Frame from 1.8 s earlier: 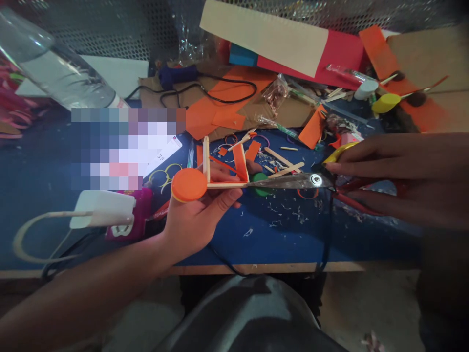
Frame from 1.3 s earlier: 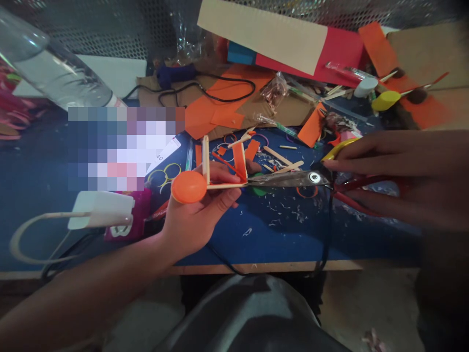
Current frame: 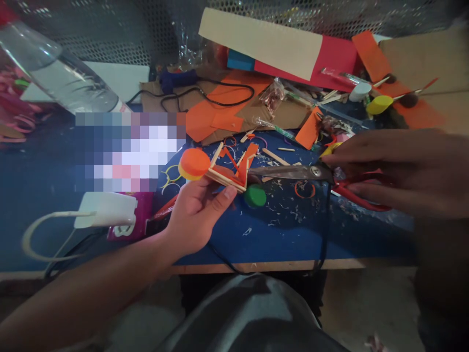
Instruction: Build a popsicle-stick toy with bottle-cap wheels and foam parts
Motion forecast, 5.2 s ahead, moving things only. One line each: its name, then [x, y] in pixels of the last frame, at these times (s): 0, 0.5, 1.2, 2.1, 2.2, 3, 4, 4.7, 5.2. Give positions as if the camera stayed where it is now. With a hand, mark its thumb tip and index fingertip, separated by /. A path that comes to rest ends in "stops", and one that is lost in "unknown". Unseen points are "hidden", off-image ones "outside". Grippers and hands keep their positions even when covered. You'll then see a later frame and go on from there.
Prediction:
popsicle-stick toy with bottle-cap wheels and orange foam: [226, 176] [230, 182] [241, 179] [244, 190] [241, 183] [211, 155] hidden hidden hidden
scissors with red and yellow handles: [320, 172] [321, 162] [326, 153] [344, 124] [352, 120] [290, 188] [292, 194] [293, 196] [295, 197]
left hand: [238, 187]/[239, 184] [236, 187]/[238, 197] [242, 197]/[240, 195] [220, 218]/[256, 190] [239, 235]/[247, 185] [243, 199]/[212, 151] unknown
right hand: [348, 189]/[325, 160] [324, 179]/[322, 142] [312, 177]/[322, 132] [336, 156]/[320, 123] [351, 154]/[323, 125] [286, 210]/[274, 181] [310, 202]/[287, 174] [310, 203]/[287, 187] [312, 204]/[286, 185]

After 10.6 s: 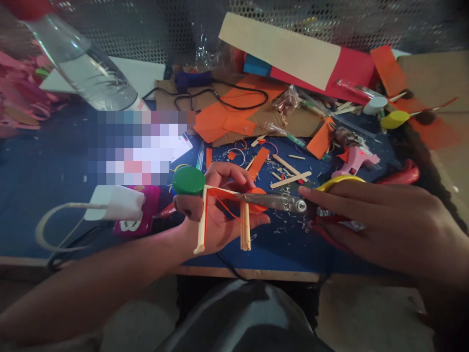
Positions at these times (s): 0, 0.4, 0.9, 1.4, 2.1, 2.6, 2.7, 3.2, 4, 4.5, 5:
popsicle-stick toy with bottle-cap wheels and orange foam: hidden [222, 196] [226, 198] [226, 198] [228, 198] [232, 203] [232, 203] [234, 201] [234, 202] stops
scissors with red and yellow handles: [305, 206] [303, 207] [299, 206] [296, 204] [296, 206] [294, 206] [294, 206] [295, 206] [293, 206] [293, 206] [301, 200]
right hand: [322, 214]/[299, 194] [320, 213]/[297, 194] [319, 212]/[294, 193] [315, 210]/[288, 191] [317, 210]/[292, 193] [315, 208]/[286, 192] [316, 208]/[286, 193] [317, 208]/[289, 183] [318, 208]/[294, 188] [311, 210]/[292, 187] [318, 209]/[290, 186]

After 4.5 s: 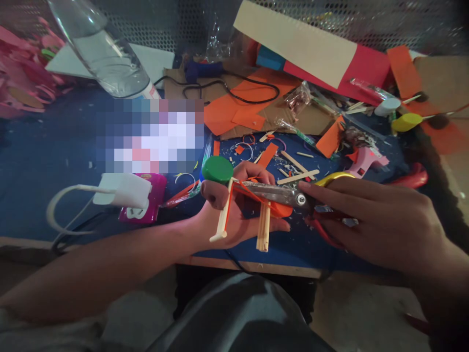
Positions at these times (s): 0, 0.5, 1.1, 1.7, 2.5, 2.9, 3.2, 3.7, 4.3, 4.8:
popsicle-stick toy with bottle-cap wheels and orange foam: [245, 194] [247, 192] [245, 177] [250, 175] [248, 170] [251, 179] [253, 168] [262, 160] [253, 149] [263, 156]
scissors with red and yellow handles: [304, 200] [312, 195] [320, 187] [327, 180] [299, 188] [302, 191] [328, 179] [324, 171] [319, 170] [345, 162]
left hand: [294, 235]/[263, 189] [291, 238]/[263, 184] [289, 224]/[266, 182] [282, 212]/[266, 181] [289, 223]/[275, 151] [288, 226]/[283, 164] [268, 220]/[284, 174] [262, 199]/[267, 184] [256, 176]/[241, 171] [259, 176]/[254, 172]

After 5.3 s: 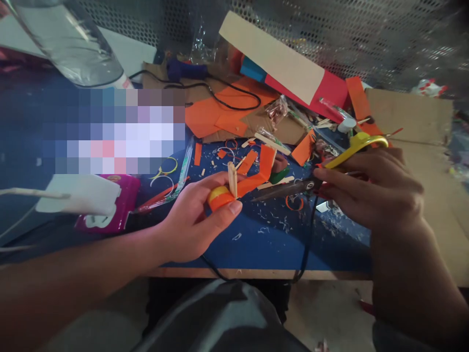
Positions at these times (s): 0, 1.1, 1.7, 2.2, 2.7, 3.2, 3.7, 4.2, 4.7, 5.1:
popsicle-stick toy with bottle-cap wheels and orange foam: [253, 179] [253, 182] [256, 183] [258, 184] [257, 184] [257, 185] [257, 186] [257, 185] [249, 168] [247, 161]
scissors with red and yellow handles: [313, 184] [312, 182] [309, 185] [307, 188] [311, 186] [308, 189] [306, 189] [307, 189] [321, 190] [318, 223]
left hand: [242, 200]/[235, 210] [244, 201]/[237, 212] [246, 206]/[244, 213] [244, 212]/[246, 212] [243, 208]/[246, 211] [243, 211]/[246, 211] [244, 212]/[245, 211] [243, 209]/[244, 211] [241, 200]/[244, 188] [236, 203]/[237, 180]
right hand: [316, 181]/[319, 172] [318, 178]/[318, 171] [311, 185]/[313, 173] [310, 187]/[312, 180] [316, 183]/[314, 177] [312, 183]/[304, 183] [311, 185]/[306, 179] [316, 182]/[309, 181] [316, 194]/[316, 174] [323, 232]/[304, 207]

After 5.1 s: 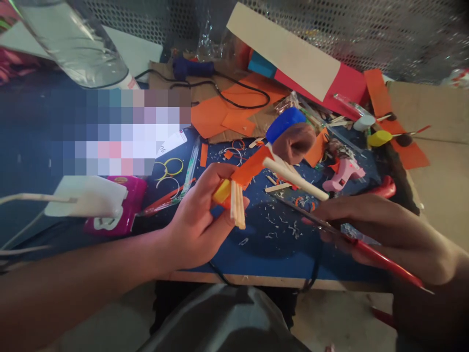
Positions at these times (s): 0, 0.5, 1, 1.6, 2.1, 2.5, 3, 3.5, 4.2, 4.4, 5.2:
popsicle-stick toy with bottle-cap wheels and orange foam: [256, 164] [264, 168] [264, 168] [265, 169] [267, 172] [268, 173] [270, 175] [271, 172] [234, 154] [219, 153] [234, 165]
scissors with red and yellow handles: [333, 232] [322, 233] [319, 233] [320, 234] [320, 234] [320, 234] [320, 235] [314, 225] [331, 200] [328, 199] [315, 194]
left hand: [244, 208]/[246, 184] [241, 216]/[245, 183] [242, 213]/[250, 185] [239, 216]/[249, 186] [241, 220]/[251, 191] [243, 223]/[252, 191] [245, 225]/[255, 189] [237, 198]/[254, 188] [244, 189]/[245, 175] [245, 187]/[236, 168] [254, 197]/[244, 181]
right hand: [338, 241]/[318, 214] [319, 242]/[299, 219] [320, 244]/[297, 218] [321, 247]/[297, 217] unknown

